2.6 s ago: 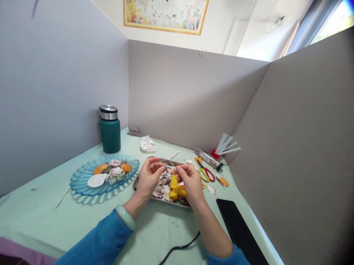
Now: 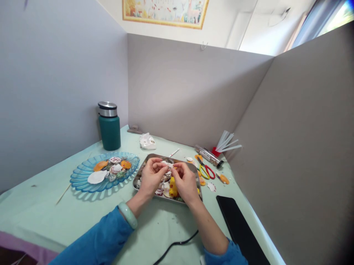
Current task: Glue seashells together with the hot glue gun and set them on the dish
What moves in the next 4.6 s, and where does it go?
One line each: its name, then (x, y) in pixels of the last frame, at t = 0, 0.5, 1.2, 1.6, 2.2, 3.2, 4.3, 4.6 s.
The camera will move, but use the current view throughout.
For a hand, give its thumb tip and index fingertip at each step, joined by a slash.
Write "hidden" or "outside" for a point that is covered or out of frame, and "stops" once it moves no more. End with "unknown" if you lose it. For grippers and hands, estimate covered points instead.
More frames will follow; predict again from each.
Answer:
white glued seashell cluster: (168, 166) (167, 164) (166, 165) (166, 165) (167, 165) (163, 164) (158, 162) (161, 163)
small speckled seashell: hidden hidden hidden hidden hidden hidden (162, 179) (175, 167)
left hand: (169, 166)/(161, 161) (167, 165)/(160, 161) (167, 164)/(159, 160) (167, 165)/(159, 161) (168, 166)/(161, 162) (166, 165)/(159, 161) (158, 159)/(151, 156) (162, 161)/(155, 157)
right hand: (173, 169)/(173, 168) (176, 166)/(175, 165) (173, 170)/(172, 168) (174, 170)/(170, 165) (172, 171)/(170, 166) (184, 156)/(179, 153) (165, 180)/(160, 181) (178, 166)/(174, 167)

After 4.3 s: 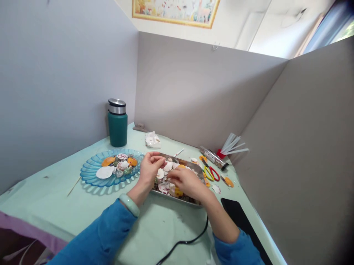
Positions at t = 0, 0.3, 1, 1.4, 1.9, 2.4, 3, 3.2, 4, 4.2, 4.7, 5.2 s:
yellow hot glue gun: (179, 189) (179, 189) (179, 189) (179, 189) (179, 189) (183, 184) (193, 165) (198, 162) (196, 164) (197, 164) stops
white glued seashell cluster: (165, 160) (168, 162) (171, 162) (173, 163) (171, 162) (169, 160) (168, 160) (168, 160) (176, 165) (176, 166) (180, 168) (179, 167)
small speckled seashell: (168, 177) (184, 167) (186, 159) (187, 160) (177, 176) hidden hidden hidden hidden hidden hidden hidden
left hand: (166, 158)/(159, 155) (170, 160)/(163, 155) (173, 161)/(167, 156) (176, 163)/(168, 157) (172, 161)/(165, 155) (170, 159)/(163, 154) (169, 158)/(161, 155) (169, 159)/(162, 154) (180, 168)/(175, 161) (179, 167)/(175, 161) (183, 171)/(177, 162) (182, 171)/(176, 160)
right hand: (172, 179)/(166, 180) (187, 165)/(183, 166) (188, 160)/(186, 162) (190, 156)/(186, 158) (178, 175)/(177, 177) (187, 181)/(187, 177) (193, 169)/(191, 167) (194, 169)/(193, 169) (186, 171)/(186, 167) (187, 171)/(187, 167) stops

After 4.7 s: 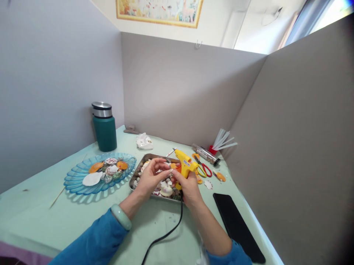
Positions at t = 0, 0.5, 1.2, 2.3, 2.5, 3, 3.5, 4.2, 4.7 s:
yellow hot glue gun: (186, 163) (187, 164) (188, 162) (184, 167) (182, 170) (180, 173) stops
white glued seashell cluster: (168, 169) (167, 167) (169, 174) (160, 163) stops
left hand: (171, 171)/(165, 163) (169, 171)/(164, 160) (172, 175)/(171, 164) (163, 163)/(155, 155) (162, 162)/(153, 153) (160, 161)/(154, 155) (162, 162)/(154, 154) (161, 162)/(152, 151) (161, 164)/(153, 151)
right hand: (174, 169)/(177, 166) (175, 168)/(177, 166) (176, 170)/(179, 164) (177, 174)/(178, 174) (175, 178)/(175, 178) (176, 179)/(175, 175) (177, 179)/(177, 179) stops

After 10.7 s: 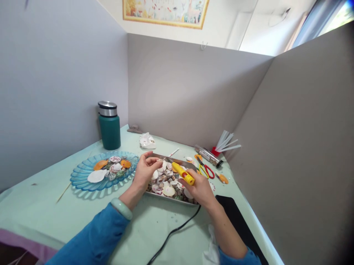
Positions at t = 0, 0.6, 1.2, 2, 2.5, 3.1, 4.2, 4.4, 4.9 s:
yellow hot glue gun: (183, 173) (172, 182) stops
small speckled seashell: hidden hidden (166, 167) (173, 161) (169, 164) (169, 164) (169, 164) (169, 164) (169, 167)
left hand: (163, 160)/(154, 152) (160, 159)/(151, 151) (161, 160)/(152, 152) (167, 165)/(159, 156) (167, 166)/(160, 157) (168, 167)/(161, 157) (169, 167)/(161, 158) (169, 166)/(161, 158) (166, 165)/(163, 160)
right hand: (180, 179)/(183, 174) (171, 183)/(170, 177) (171, 168)/(164, 168) (173, 161)/(173, 159) (170, 165)/(170, 162) (171, 165)/(169, 163) (172, 166)/(169, 164) (176, 163)/(173, 160) (172, 167)/(170, 169)

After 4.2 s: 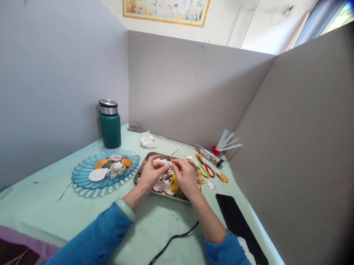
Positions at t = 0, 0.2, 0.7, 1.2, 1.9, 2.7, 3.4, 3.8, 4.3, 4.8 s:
left hand: (170, 166)/(162, 157) (170, 165)/(162, 157) (167, 164)/(164, 159) (169, 165)/(164, 158) (173, 169)/(167, 158) (173, 168)/(165, 158) (169, 165)/(164, 158) (169, 164)/(166, 159) (170, 164)/(168, 162) (171, 165)/(167, 159)

